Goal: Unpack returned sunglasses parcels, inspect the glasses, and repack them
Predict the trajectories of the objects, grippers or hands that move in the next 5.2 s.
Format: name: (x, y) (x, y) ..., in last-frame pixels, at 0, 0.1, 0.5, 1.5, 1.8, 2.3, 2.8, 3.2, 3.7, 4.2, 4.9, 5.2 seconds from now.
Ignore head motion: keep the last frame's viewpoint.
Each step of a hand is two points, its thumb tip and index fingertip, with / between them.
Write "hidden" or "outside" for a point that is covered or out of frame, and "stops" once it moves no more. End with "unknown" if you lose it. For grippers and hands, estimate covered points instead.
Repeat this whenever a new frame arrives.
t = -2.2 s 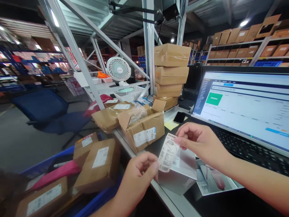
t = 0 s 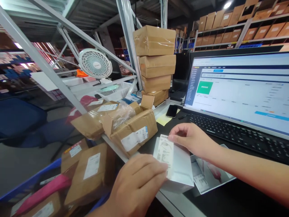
silver sunglasses box sleeve: (179, 168) (179, 168) (179, 168) (179, 168) (179, 168) (179, 168) (179, 168) (179, 168) (179, 168) (179, 168) (171, 190) (172, 189)
white product label: (164, 156) (165, 155) (165, 155) (164, 159) (164, 159) (164, 159) (164, 159) (163, 161) (161, 156) (170, 173) outside outside
left hand: (161, 182)/(167, 178) (162, 181)/(168, 177) (163, 183)/(169, 176) (151, 191)/(165, 179) (154, 188)/(167, 177) (159, 187)/(167, 180) (157, 190)/(165, 181) (147, 187)/(160, 177) (148, 166)/(155, 165) (185, 215)/(150, 164) (176, 206)/(154, 180) (181, 212)/(142, 183)
right hand: (168, 138)/(171, 141) (168, 138)/(171, 141) (167, 139)/(170, 142) (165, 141)/(170, 145) (165, 141)/(169, 145) (166, 142)/(169, 145) (167, 140)/(169, 145) (167, 142)/(170, 147) (166, 141)/(169, 145) (168, 145)/(170, 150) (179, 180)/(183, 194) outside

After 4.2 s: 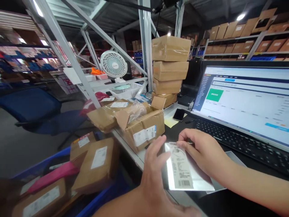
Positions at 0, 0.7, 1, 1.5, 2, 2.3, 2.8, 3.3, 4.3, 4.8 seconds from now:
silver sunglasses box sleeve: (192, 172) (181, 184) (181, 183) (194, 193) (205, 200) (203, 212) outside outside outside outside
white product label: (181, 166) (195, 199) (212, 216) outside hidden outside outside outside outside outside
left hand: (195, 201)/(168, 152) (185, 196)/(170, 167) (190, 201)/(159, 168) outside/(163, 165) outside/(171, 169) outside/(185, 202) outside/(187, 206) outside outside outside
right hand: (180, 141)/(182, 146) (194, 168)/(197, 180) (218, 198)/(219, 215) unknown

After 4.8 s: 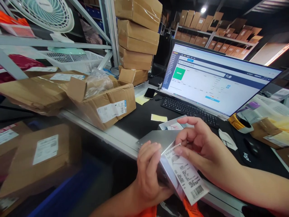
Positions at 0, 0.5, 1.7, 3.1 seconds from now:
silver sunglasses box sleeve: (163, 156) (162, 155) (164, 154) (161, 142)
white product label: (186, 174) (186, 174) (189, 176) (162, 145)
left hand: (180, 180)/(158, 153) (178, 177)/(156, 152) (181, 181)/(160, 154) (167, 157)/(165, 149)
right hand: (175, 149)/(177, 125) (173, 147)/(177, 123) (175, 150)/(176, 126) (171, 160)/(183, 146)

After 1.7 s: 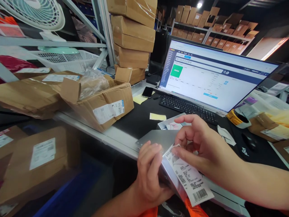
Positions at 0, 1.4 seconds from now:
silver sunglasses box sleeve: (163, 154) (160, 142)
white product label: (189, 176) (161, 145)
left hand: (182, 180)/(159, 155) (167, 157)/(164, 149)
right hand: (175, 150)/(175, 125) (170, 160)/(182, 145)

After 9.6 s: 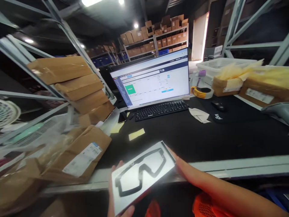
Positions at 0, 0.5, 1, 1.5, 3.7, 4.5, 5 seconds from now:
silver sunglasses box sleeve: (142, 176) (162, 148) (171, 136) stops
left hand: (134, 190)/(118, 167) (162, 163)/(137, 128) (147, 124)/(142, 112) (118, 125)/(113, 125) unknown
right hand: (175, 156)/(164, 144) (181, 143)/(177, 134) (180, 139)/(175, 125) (172, 124)/(169, 122) (116, 127)/(118, 125) (114, 128)/(117, 126) (95, 114)/(96, 113)

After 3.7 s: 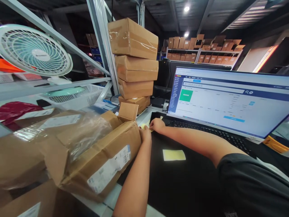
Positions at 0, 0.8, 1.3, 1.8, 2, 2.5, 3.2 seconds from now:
right hand: (149, 128)/(151, 127) (148, 129)/(151, 127) (162, 113)/(160, 112) outside outside outside outside

